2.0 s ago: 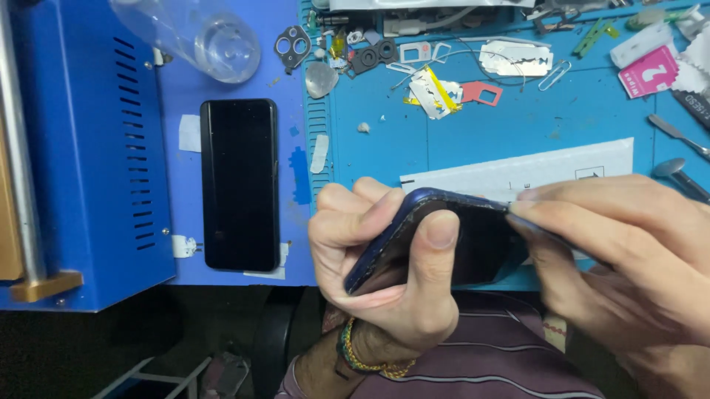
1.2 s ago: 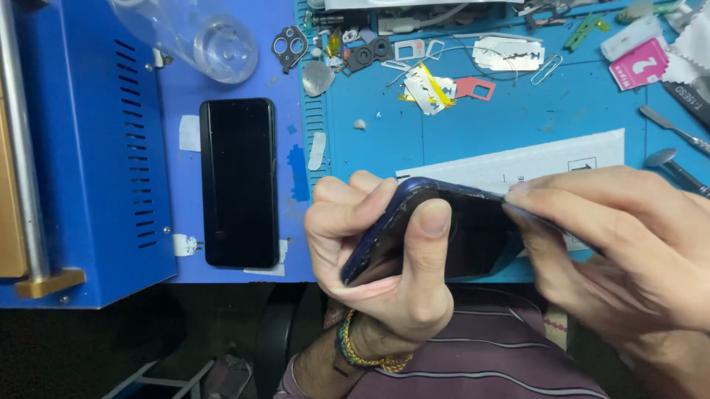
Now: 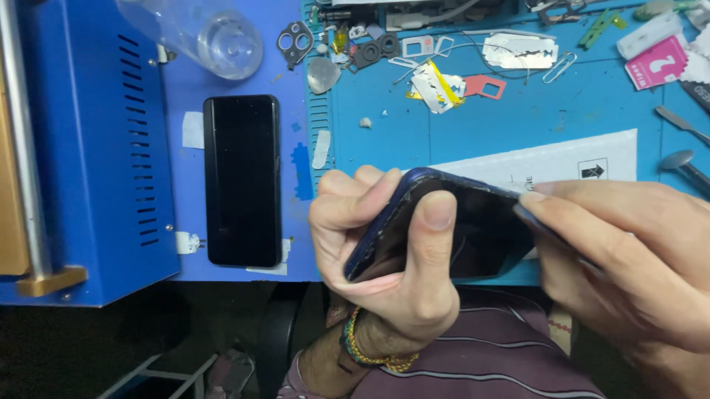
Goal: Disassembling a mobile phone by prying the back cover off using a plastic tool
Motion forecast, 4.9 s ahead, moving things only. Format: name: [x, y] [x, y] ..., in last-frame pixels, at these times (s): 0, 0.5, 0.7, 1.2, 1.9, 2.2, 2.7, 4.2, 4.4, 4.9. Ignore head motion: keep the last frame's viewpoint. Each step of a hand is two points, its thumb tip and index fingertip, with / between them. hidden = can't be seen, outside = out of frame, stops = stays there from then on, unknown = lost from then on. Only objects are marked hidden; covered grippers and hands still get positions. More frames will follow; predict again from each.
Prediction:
smartphone with dark blue frame: [439, 225] [441, 225] [436, 225] [438, 229] [439, 232] [437, 236] [440, 239] stops
thin blue plastic pry tool: [557, 238] [555, 237] [538, 234] [544, 231] [555, 229] [553, 229] [561, 230] [550, 238] [555, 233] [555, 233]
left hand: [439, 202]/[390, 200] [439, 202]/[394, 198] [430, 201]/[387, 201] [443, 211]/[392, 205] [458, 211]/[408, 203] [455, 218]/[404, 209] [454, 225]/[403, 207] [468, 231]/[414, 210] [470, 228]/[416, 207] [472, 226]/[417, 209]
right hand: [541, 214]/[527, 201] [562, 224]/[536, 204] [552, 221]/[520, 201] [526, 196]/[515, 195] [526, 193]/[530, 203] [520, 205]/[527, 204] [527, 200]/[535, 201] [515, 220]/[518, 202] [523, 219]/[532, 203] [511, 225]/[533, 205]

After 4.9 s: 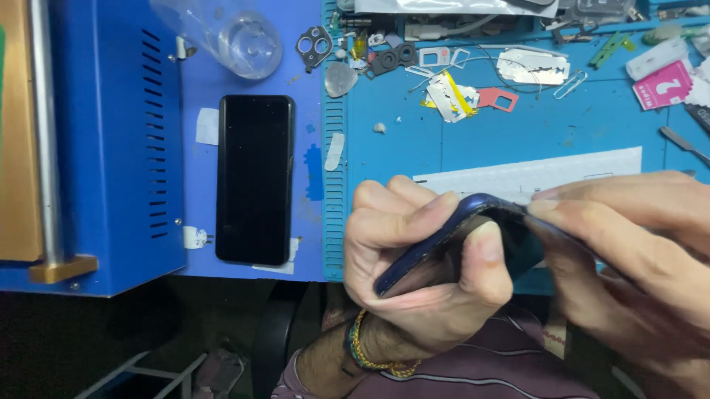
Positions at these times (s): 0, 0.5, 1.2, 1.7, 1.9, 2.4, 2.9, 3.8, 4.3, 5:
thin blue plastic pry tool: [568, 241] [576, 246] [575, 247] [569, 254] [567, 252] [576, 255] [578, 250] [566, 253] [575, 252] [581, 247]
right hand: [524, 232]/[547, 213] [537, 229]/[549, 218] [539, 228]/[547, 217] [534, 252]/[540, 213] [527, 229]/[533, 215] [528, 243]/[541, 216] [535, 232]/[550, 216] [522, 239]/[530, 211] [528, 225]/[537, 212] [536, 221]/[548, 215]

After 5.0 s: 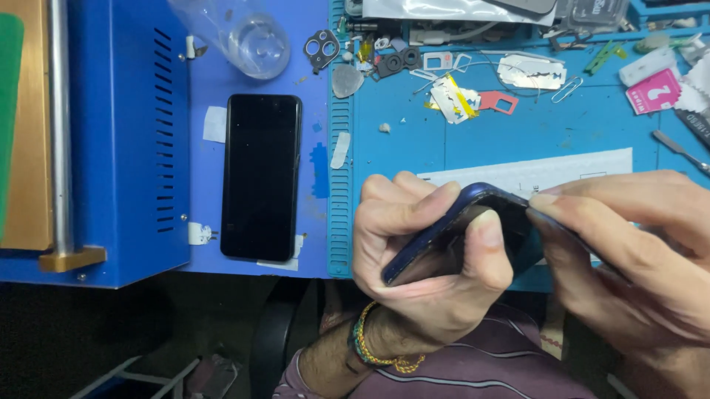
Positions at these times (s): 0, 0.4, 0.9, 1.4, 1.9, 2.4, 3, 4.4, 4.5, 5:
smartphone with dark blue frame: [467, 233] [457, 235] [459, 241] [461, 239] [461, 240] [457, 241] [461, 240] [458, 245] stops
thin blue plastic pry tool: [575, 238] [557, 243] [561, 246] [570, 245] [570, 246] [564, 248] [576, 248] [564, 254] [564, 258] [558, 257]
left hand: [488, 222]/[439, 204] [485, 224]/[433, 205] [488, 231]/[438, 210] [490, 228]/[437, 208] [486, 231]/[435, 208] [481, 231]/[429, 214] [486, 229]/[435, 210] [484, 236]/[435, 216] [482, 238]/[433, 218] [480, 238]/[428, 220]
right hand: [532, 215]/[543, 209] [539, 226]/[550, 215] [515, 238]/[531, 212] [530, 226]/[541, 212] [533, 228]/[538, 214] [526, 231]/[533, 212] [540, 229]/[546, 216] [519, 236]/[531, 217] [528, 244]/[530, 219] [538, 243]/[548, 222]

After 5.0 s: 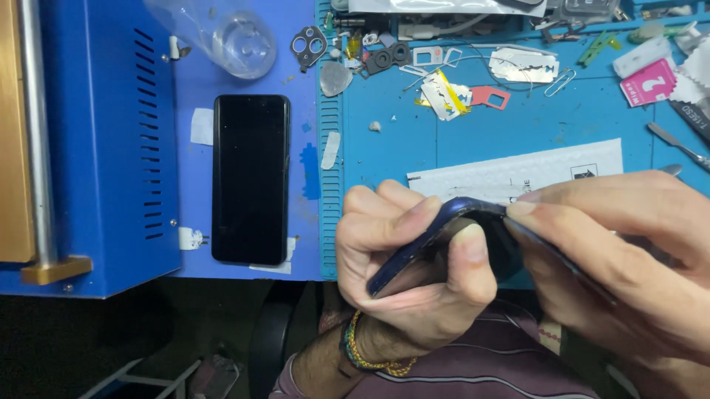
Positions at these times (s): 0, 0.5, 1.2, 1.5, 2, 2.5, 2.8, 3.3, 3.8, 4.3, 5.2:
thin blue plastic pry tool: [558, 253] [559, 252] [579, 242] [573, 244] [579, 247] [578, 250] [578, 248] [580, 250] [580, 254] [579, 258] [569, 249]
left hand: [476, 236]/[422, 218] [475, 232]/[424, 212] [482, 227]/[430, 208] [480, 229]/[429, 210] [483, 230]/[430, 208] [483, 232]/[431, 212] [487, 230]/[431, 210] [484, 231]/[434, 213] [486, 235]/[437, 217] [485, 235]/[438, 221] [488, 232]/[434, 212]
right hand: [537, 239]/[546, 217] [533, 244]/[540, 214] [534, 231]/[545, 209] [520, 236]/[537, 209] [537, 238]/[544, 210] [533, 243]/[541, 214] [532, 242]/[541, 212] [525, 253]/[542, 217] stops

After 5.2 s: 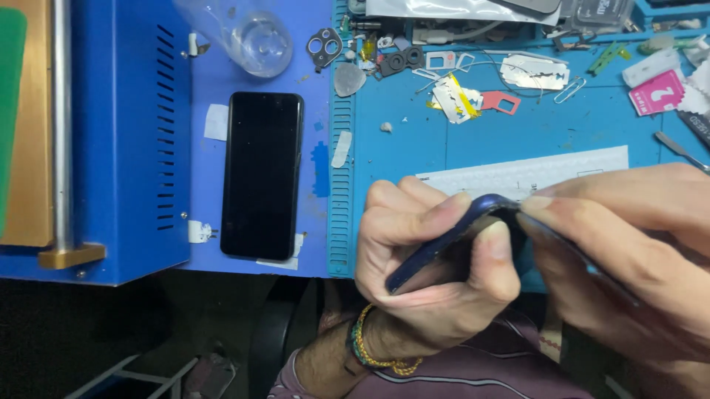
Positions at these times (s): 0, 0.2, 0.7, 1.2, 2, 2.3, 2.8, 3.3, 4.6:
smartphone with dark blue frame: [468, 243] [475, 243] [474, 248] [471, 247] [470, 246] [470, 244] [464, 242] [464, 229] [458, 220]
thin blue plastic pry tool: [578, 250] [589, 248] [591, 255] [582, 260] [584, 261] [584, 255] [575, 253] [593, 246] [571, 242]
left hand: [501, 229]/[448, 209] [506, 231]/[454, 211] [506, 237]/[450, 213] [501, 235]/[447, 214] [498, 235]/[448, 216] [497, 232]/[447, 213] [491, 231]/[439, 213] [457, 214]/[412, 202] [455, 210]/[412, 198]
right hand: [539, 254]/[548, 216] [541, 235]/[548, 208] [541, 244]/[552, 215] [534, 242]/[541, 218] [536, 248]/[547, 218] [537, 251]/[547, 216] [532, 239]/[537, 214] [565, 217]/[563, 218] [540, 229]/[540, 211]

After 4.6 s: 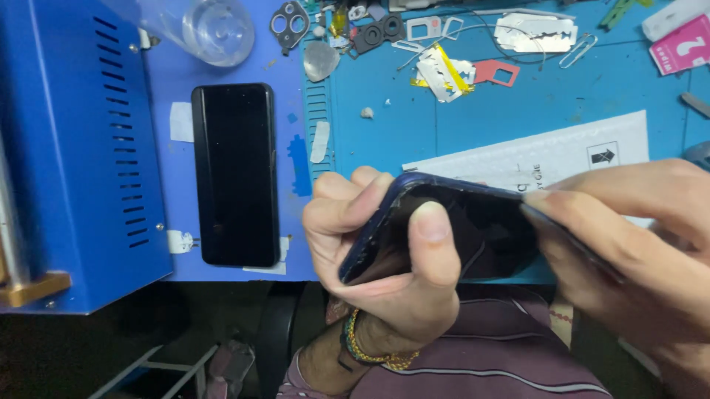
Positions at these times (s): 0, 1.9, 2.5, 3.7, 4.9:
smartphone with dark blue frame: [435, 228] [460, 215] [455, 195] [517, 202] [518, 213]
thin blue plastic pry tool: [575, 237] [676, 167] hidden [676, 186] [602, 216]
left hand: [429, 219]/[382, 204] [403, 192]/[361, 167] [387, 167]/[350, 137] [467, 183]/[447, 132] [493, 225]/[484, 191]
right hand: [539, 222]/[538, 202] [662, 201]/[628, 154] unknown

